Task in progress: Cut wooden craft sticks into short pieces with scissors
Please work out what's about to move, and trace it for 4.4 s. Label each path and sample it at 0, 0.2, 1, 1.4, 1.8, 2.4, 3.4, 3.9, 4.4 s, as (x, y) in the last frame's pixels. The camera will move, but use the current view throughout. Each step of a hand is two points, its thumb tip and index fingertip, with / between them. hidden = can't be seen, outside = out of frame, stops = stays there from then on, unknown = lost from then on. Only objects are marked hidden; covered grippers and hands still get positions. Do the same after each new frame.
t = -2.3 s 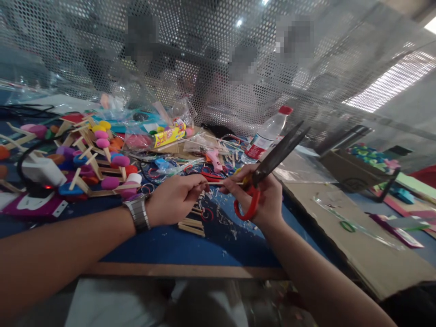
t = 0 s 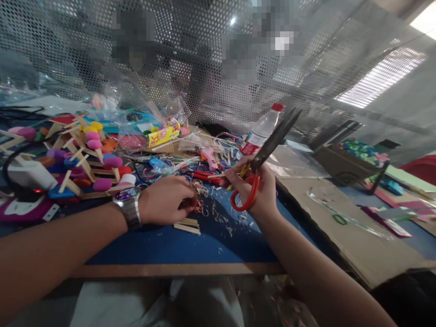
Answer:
red-handled scissors: (257, 164) (256, 165) (256, 164) (251, 167) (247, 168) (236, 171) stops
thin wooden craft stick: (218, 176) (217, 177) (217, 176) (214, 178) (211, 180) (206, 183) (217, 179) (207, 183) (206, 181)
short wooden craft stick: hidden hidden hidden hidden hidden (190, 189) (189, 165) (189, 164) (198, 186)
left hand: (189, 207)/(191, 209) (187, 206)/(186, 209) (183, 206)/(186, 205) (182, 183)/(185, 188) (184, 192)/(184, 195) (185, 186)/(184, 189) (183, 168)/(186, 167) (188, 170)/(185, 163) (199, 189)/(197, 185)
right hand: (223, 172)/(239, 167) (223, 173)/(239, 168) (223, 172)/(239, 167) (221, 175)/(235, 168) (219, 175)/(232, 169) (210, 182)/(222, 172) (210, 182)/(220, 171) (214, 182)/(221, 171) (211, 187)/(219, 176)

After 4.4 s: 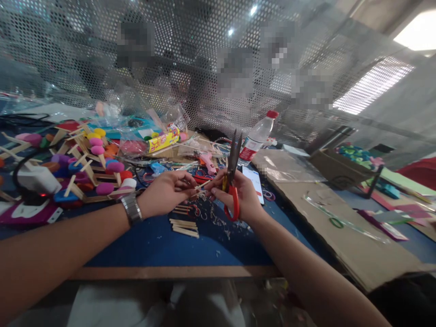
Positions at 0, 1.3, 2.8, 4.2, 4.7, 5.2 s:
red-handled scissors: (231, 177) (213, 192) (218, 171) (213, 192) (199, 205) (237, 169)
thin wooden craft stick: (204, 185) (202, 184) (196, 170) (180, 152) (169, 143) (165, 133)
short wooden craft stick: (197, 190) (198, 185) (191, 171) (175, 154) (164, 143) (160, 135)
left hand: (198, 193)/(196, 189) (209, 200)/(201, 198) (189, 177)/(191, 180) (178, 162)/(181, 165) (170, 152)/(173, 155) (169, 150)/(171, 154)
right hand: (209, 191)/(217, 181) (196, 210)/(208, 186) (200, 178)/(210, 173) (195, 208)/(205, 193) (189, 220)/(196, 208) (223, 168)/(226, 172)

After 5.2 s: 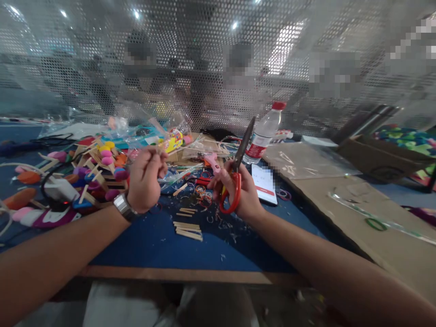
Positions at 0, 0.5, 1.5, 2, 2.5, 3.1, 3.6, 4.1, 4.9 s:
red-handled scissors: (236, 170) (244, 166) (217, 182) (228, 171) (224, 178) (221, 178) (228, 169) (224, 175) (223, 175)
thin wooden craft stick: (162, 141) (153, 130) (200, 185) (196, 168) (197, 186) (198, 186) (207, 176) (205, 178) (201, 181)
short wooden craft stick: (158, 143) (149, 134) hidden hidden hidden hidden hidden hidden hidden
left hand: (166, 156)/(168, 160) (160, 144)/(166, 145) (195, 185)/(196, 185) (188, 170)/(190, 171) (197, 187)/(200, 186) (195, 186)/(199, 185) (185, 177)/(190, 173) (212, 253)/(195, 251) (192, 177)/(188, 182)
right hand: (219, 170)/(226, 173) (227, 170)/(231, 172) (201, 192)/(212, 182) (210, 174)/(222, 170) (206, 184)/(220, 178) (203, 186)/(217, 177) (208, 175)/(220, 171) (204, 180)/(217, 174) (206, 180)/(217, 174)

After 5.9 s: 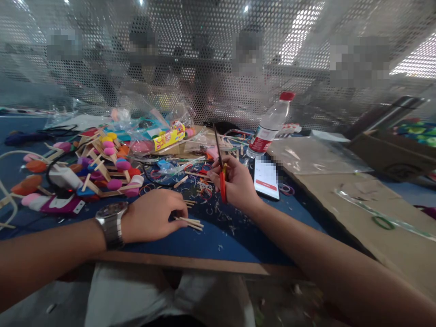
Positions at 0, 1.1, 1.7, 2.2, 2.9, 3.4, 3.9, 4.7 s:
red-handled scissors: (221, 169) (221, 166) (222, 164) (223, 164) (228, 160) (226, 162) (228, 160) (229, 159)
thin wooden craft stick: (199, 174) (206, 168) (205, 174) (199, 177) (197, 172) (197, 171) (197, 171) (201, 171)
pale wooden craft stick: (191, 222) (201, 171) (202, 177) hidden hidden hidden hidden hidden
left hand: (187, 222)/(184, 222) (198, 170)/(196, 169) (200, 183)/(196, 185) (198, 181)/(194, 183) (194, 177)/(191, 174) (193, 174)/(190, 174) (193, 172)/(189, 172) (195, 174)/(192, 176)

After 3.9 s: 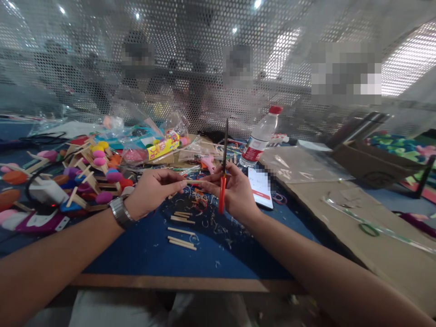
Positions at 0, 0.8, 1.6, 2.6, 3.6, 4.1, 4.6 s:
red-handled scissors: (224, 172) (225, 171) (220, 178) (207, 188) (207, 188) hidden hidden
thin wooden craft stick: (193, 183) (197, 183) (188, 168) (186, 168) (186, 170) (186, 170) (183, 166)
left hand: (189, 184)/(185, 183) (191, 186)/(187, 188) (184, 172)/(180, 173) (182, 173)/(179, 174) (183, 174)/(180, 178) (182, 173)/(179, 177) (179, 170)/(178, 175)
right hand: (201, 185)/(216, 174) (200, 186)/(216, 174) (212, 180)/(208, 178) (196, 198)/(195, 190) (199, 193)/(200, 198) unknown

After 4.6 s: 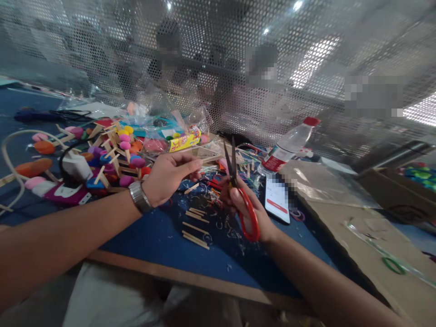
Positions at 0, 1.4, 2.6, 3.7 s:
red-handled scissors: hidden (265, 176) (238, 196) (231, 205)
thin wooden craft stick: (210, 160) hidden (207, 206) (210, 217)
pale wooden craft stick: (196, 242) (201, 244) (204, 209) (206, 224)
left hand: (205, 164)/(203, 169) (201, 246)/(196, 245) (214, 203)/(208, 203) (215, 225)/(209, 223)

